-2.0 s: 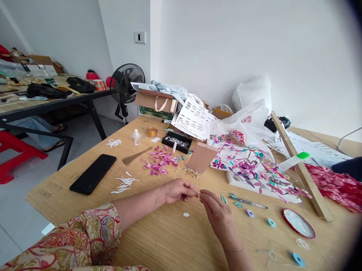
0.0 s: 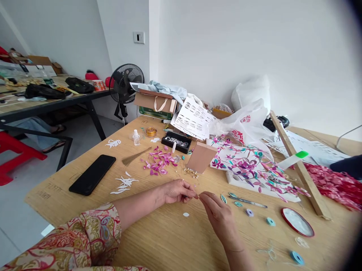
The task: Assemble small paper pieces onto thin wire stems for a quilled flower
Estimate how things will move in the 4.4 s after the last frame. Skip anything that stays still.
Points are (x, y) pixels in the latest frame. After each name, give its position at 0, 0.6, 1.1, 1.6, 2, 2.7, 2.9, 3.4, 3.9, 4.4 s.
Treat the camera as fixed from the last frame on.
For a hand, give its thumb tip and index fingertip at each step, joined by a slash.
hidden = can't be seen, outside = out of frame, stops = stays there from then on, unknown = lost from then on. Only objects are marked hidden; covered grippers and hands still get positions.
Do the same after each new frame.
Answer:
right hand: (204, 201)/(196, 197) (209, 194)/(208, 197) (204, 200)/(197, 197) (203, 196)/(205, 206) (206, 199)/(200, 194) (203, 196)/(205, 204) (203, 195)/(203, 202) (204, 195)/(203, 197) (204, 200)/(198, 198) (204, 196)/(203, 201)

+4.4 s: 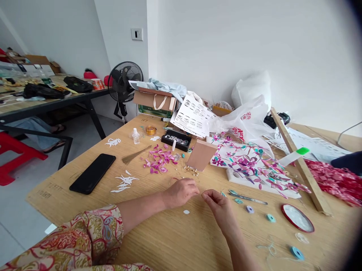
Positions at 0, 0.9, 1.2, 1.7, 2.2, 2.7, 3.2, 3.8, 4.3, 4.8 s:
right hand: (204, 193)/(204, 198) (204, 196)/(203, 201) (203, 193)/(205, 201) (201, 193)/(202, 199) (208, 193)/(207, 190) (206, 193)/(208, 202) (203, 198)/(199, 192) (202, 192)/(202, 201) (204, 197)/(198, 194) (202, 194)/(203, 201)

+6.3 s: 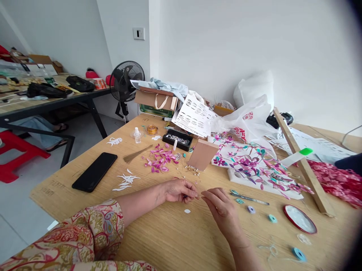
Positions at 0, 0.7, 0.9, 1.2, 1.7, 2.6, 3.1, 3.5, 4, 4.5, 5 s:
right hand: (206, 197)/(200, 196) (204, 198)/(200, 198) (204, 198)/(200, 198) (203, 195)/(202, 200) (203, 192)/(203, 198) (204, 194)/(205, 201) (207, 197)/(201, 194) (204, 195)/(205, 202) (207, 199)/(202, 195) (206, 194)/(206, 202) (206, 198)/(202, 198)

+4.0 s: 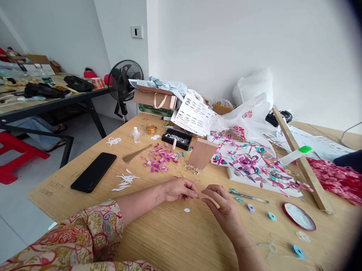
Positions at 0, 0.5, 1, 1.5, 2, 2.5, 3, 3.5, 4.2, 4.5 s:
right hand: (206, 198)/(201, 194) (206, 193)/(206, 201) (206, 197)/(201, 197) (206, 198)/(201, 199) (205, 197)/(204, 202) (207, 191)/(207, 199) (208, 195)/(204, 198) (206, 192)/(205, 198) (209, 197)/(203, 191) (207, 196)/(202, 198)

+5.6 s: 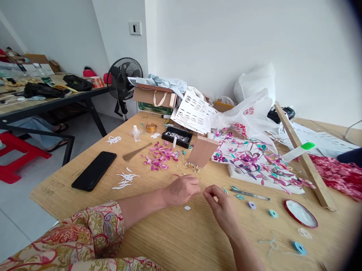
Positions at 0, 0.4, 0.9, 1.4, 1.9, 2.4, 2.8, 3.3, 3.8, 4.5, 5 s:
right hand: (204, 191)/(206, 199) (208, 195)/(205, 191) (204, 191)/(206, 199) (208, 196)/(204, 194) (206, 191)/(207, 198) (208, 194)/(203, 196) (205, 191)/(206, 197) (209, 195)/(204, 197) (211, 190)/(209, 190) (204, 193)/(206, 201) (210, 195)/(205, 193)

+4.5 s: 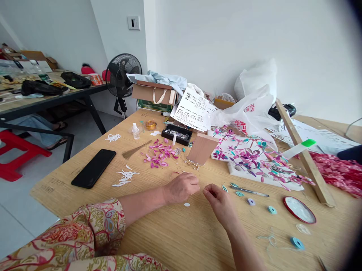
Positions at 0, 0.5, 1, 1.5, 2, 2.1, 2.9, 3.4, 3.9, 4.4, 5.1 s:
thin wire stem with paper piece: (201, 188) (202, 191) (200, 189) (201, 189) (201, 188) (201, 188) (201, 177) (214, 179) (211, 174) (213, 182) (209, 182)
small blue thread spool: hidden hidden hidden hidden hidden hidden (197, 191) (212, 184) (227, 178) stops
left hand: (197, 191)/(194, 195) (202, 193)/(199, 194) (198, 191)/(193, 194) (202, 191)/(199, 192) (198, 191)/(193, 194) (198, 191)/(193, 194) (200, 175)/(201, 178) (217, 176)/(210, 182) (210, 170)/(208, 178) (213, 178)/(209, 184) (209, 181)/(204, 187)
right hand: (204, 190)/(205, 198) (209, 192)/(205, 190) (203, 189)/(206, 198) (209, 191)/(206, 188) (203, 190)/(206, 196) (203, 189)/(206, 196) (198, 179)/(196, 181) (218, 185)/(215, 189) (219, 182)/(217, 179) (224, 179)/(224, 186) (220, 178)/(221, 185)

